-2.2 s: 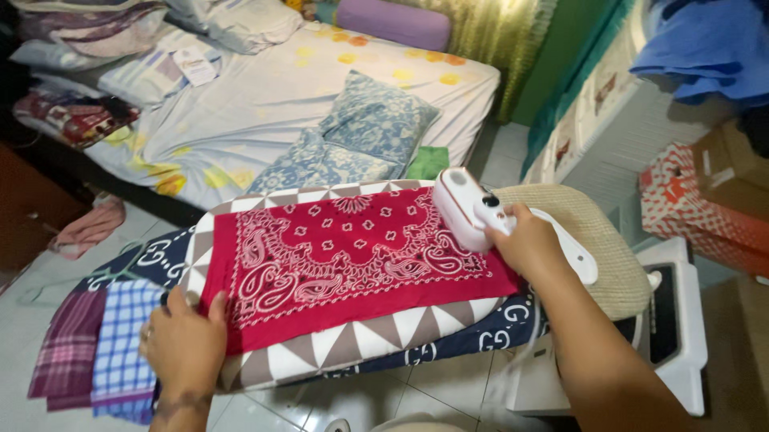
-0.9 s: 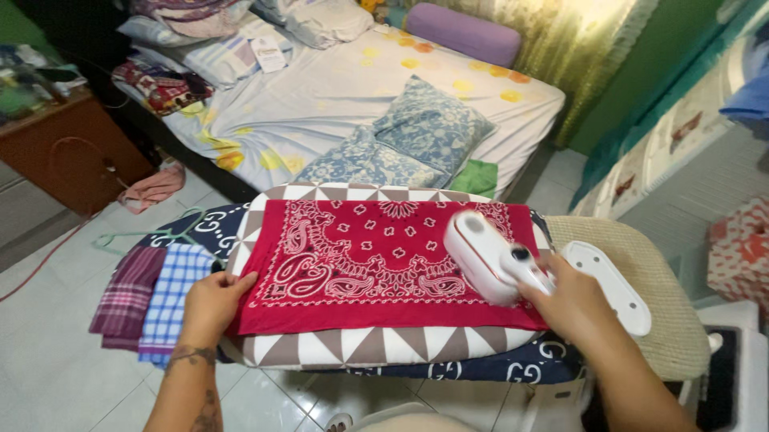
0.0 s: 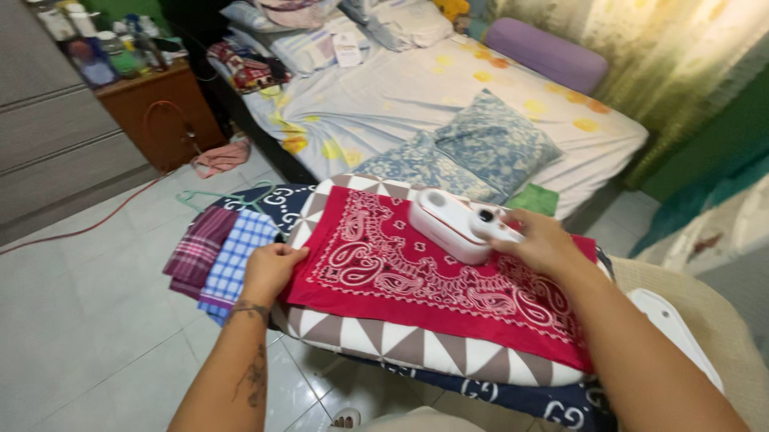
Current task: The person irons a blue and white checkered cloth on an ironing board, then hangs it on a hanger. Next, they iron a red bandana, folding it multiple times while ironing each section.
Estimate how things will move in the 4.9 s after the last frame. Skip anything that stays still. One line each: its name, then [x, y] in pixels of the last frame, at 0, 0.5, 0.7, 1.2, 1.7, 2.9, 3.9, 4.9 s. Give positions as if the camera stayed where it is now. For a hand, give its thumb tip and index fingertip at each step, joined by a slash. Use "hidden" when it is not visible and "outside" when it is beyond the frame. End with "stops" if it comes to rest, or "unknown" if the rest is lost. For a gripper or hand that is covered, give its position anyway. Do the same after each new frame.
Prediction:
red paisley bandana: [433, 274] [429, 278] [427, 279] [436, 289] [435, 263] stops
white handheld steam iron: [459, 227] [367, 211] [434, 246] [391, 257] [342, 296] [512, 271] [610, 321] [679, 338]
left hand: [306, 250]/[295, 261] [303, 253]/[293, 262] [305, 254]/[297, 261] [276, 278]/[275, 277] [209, 258]/[200, 251] [371, 268]/[357, 228] [371, 267]/[355, 228] [346, 222]/[325, 196]
right hand: [495, 247]/[506, 221] [402, 226]/[408, 200] [481, 262]/[477, 237] [434, 271]/[431, 245] [390, 305]/[389, 278] [523, 302]/[555, 287] [622, 364]/[660, 358] [716, 386]/[744, 377]

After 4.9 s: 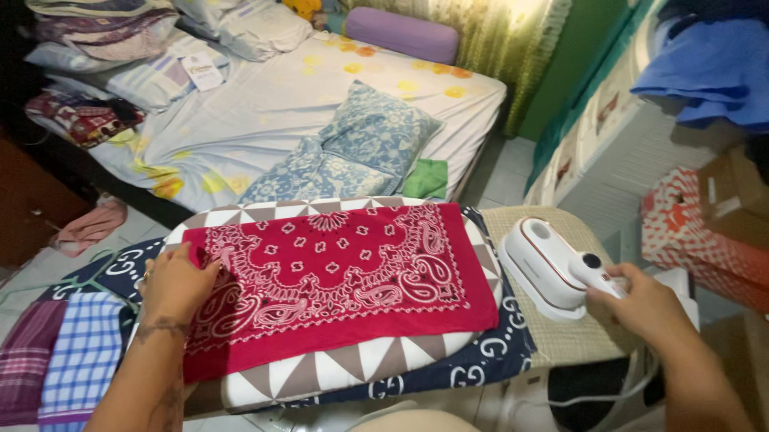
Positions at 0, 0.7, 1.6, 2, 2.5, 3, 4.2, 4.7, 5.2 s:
red paisley bandana: [339, 282] [338, 284] [328, 260] [338, 309] [337, 280] [337, 278] [314, 292] stops
white handheld steam iron: [555, 266] [556, 268] [556, 268] [556, 268] [556, 268] [556, 268] [558, 266] [561, 265] [462, 279]
left hand: [221, 264]/[189, 242] [217, 235]/[220, 228] [138, 306]/[152, 289] [176, 339]/[185, 336] [200, 256]/[193, 266] [230, 265]/[209, 254] [291, 259]/[293, 247] [389, 288]/[387, 265] [365, 272]/[370, 265]
right hand: [591, 298]/[609, 281] [431, 212]/[435, 188] [547, 268]/[538, 260] [526, 306]/[523, 301] [479, 236]/[490, 238] [463, 245]/[488, 243] [592, 289]/[629, 301] [583, 277]/[609, 294] [490, 310]/[514, 288]

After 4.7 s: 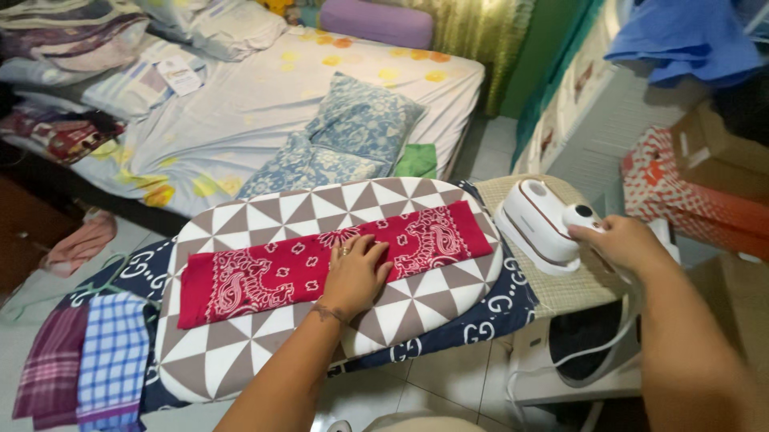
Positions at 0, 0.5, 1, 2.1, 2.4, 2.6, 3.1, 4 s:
red paisley bandana: [334, 260] [334, 260] [334, 260] [334, 260] [334, 260] [334, 260] [334, 260] [311, 290]
white handheld steam iron: [548, 223] [459, 244] [447, 216] [419, 233] [391, 254] [367, 251] [351, 275] [198, 277]
left hand: [390, 265]/[385, 243] [365, 252]/[369, 245] [363, 256]/[363, 243] [350, 262]/[345, 244] [299, 265]/[294, 247] [267, 268]/[265, 250] [234, 282]/[231, 264] [180, 328]/[167, 328]
right hand: [569, 231]/[594, 245] [489, 269]/[508, 247] [464, 237]/[486, 220] [437, 250]/[459, 229] [414, 272]/[432, 246] [389, 268]/[410, 241] [380, 289]/[396, 262] [238, 282]/[258, 254]

